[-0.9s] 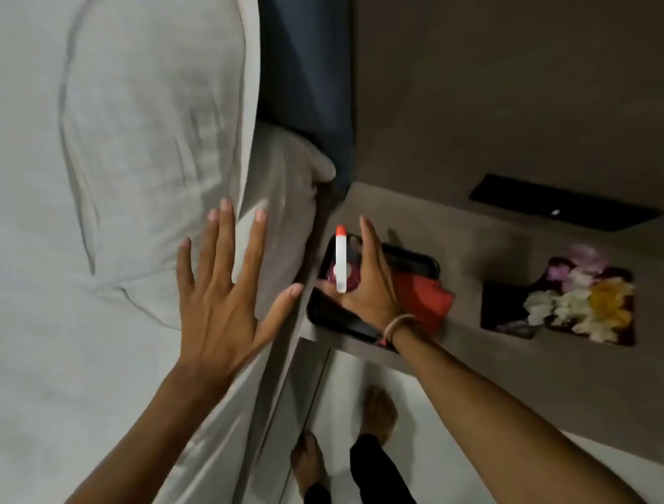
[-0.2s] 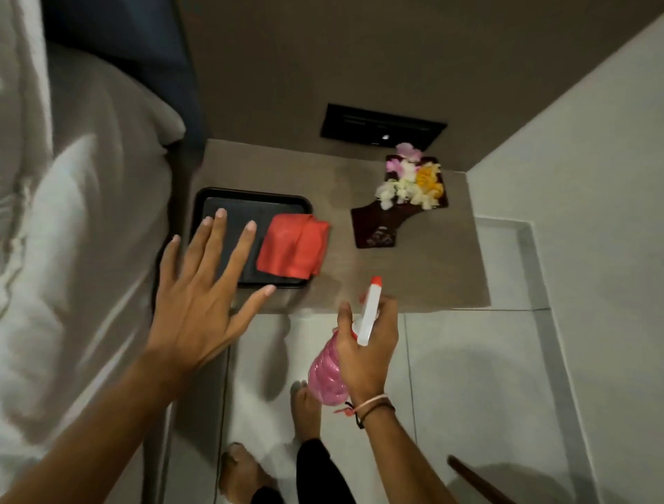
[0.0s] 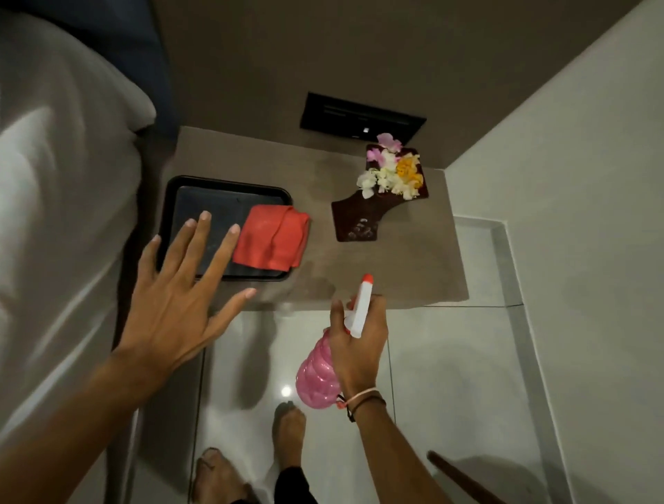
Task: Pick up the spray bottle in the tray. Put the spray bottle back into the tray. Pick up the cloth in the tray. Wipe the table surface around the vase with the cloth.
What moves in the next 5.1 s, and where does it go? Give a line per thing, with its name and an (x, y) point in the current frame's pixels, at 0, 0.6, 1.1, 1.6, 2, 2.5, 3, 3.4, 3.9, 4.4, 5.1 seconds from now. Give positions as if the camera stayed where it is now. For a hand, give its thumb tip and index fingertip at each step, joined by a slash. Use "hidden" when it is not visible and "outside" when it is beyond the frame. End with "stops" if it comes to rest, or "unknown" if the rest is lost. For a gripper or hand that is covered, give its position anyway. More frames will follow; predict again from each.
pink spray bottle: (327, 361) (183, 283) (159, 206) (223, 165) stops
red cloth: (273, 237) (273, 237) (273, 237) (273, 237) (275, 241) (318, 270) (356, 297) (385, 272) (378, 212) (383, 254) (390, 259)
left hand: (243, 293)/(225, 231) (96, 296)/(44, 224) (98, 275)/(33, 206) (265, 270)/(255, 240) (262, 236)/(252, 244) (314, 277)/(299, 265) (430, 203)/(434, 154) (423, 178)/(427, 149) (420, 166)/(423, 142) stops
right hand: (333, 300)/(351, 298) (195, 224)/(211, 211) (143, 165)/(185, 141) (304, 248)/(313, 235) (293, 239)/(294, 240) (322, 251)/(318, 249) (371, 282)/(365, 279) (392, 265)/(396, 266) (363, 219)/(399, 211) (383, 255)/(386, 251) (390, 267)/(398, 258)

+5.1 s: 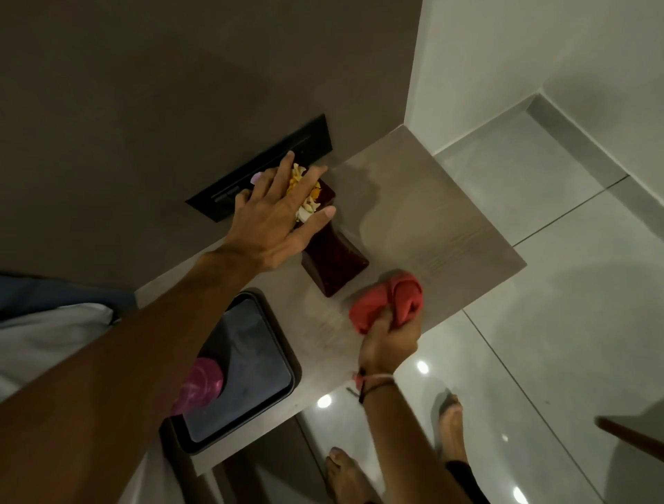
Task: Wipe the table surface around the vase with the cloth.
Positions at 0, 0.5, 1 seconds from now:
red cloth: (387, 301) (353, 329) (338, 326)
left hand: (328, 210)/(322, 165) (327, 213)/(322, 168) (353, 255)/(343, 204)
right hand: (390, 314)/(389, 305) (355, 342)/(355, 338) (335, 332)/(345, 307)

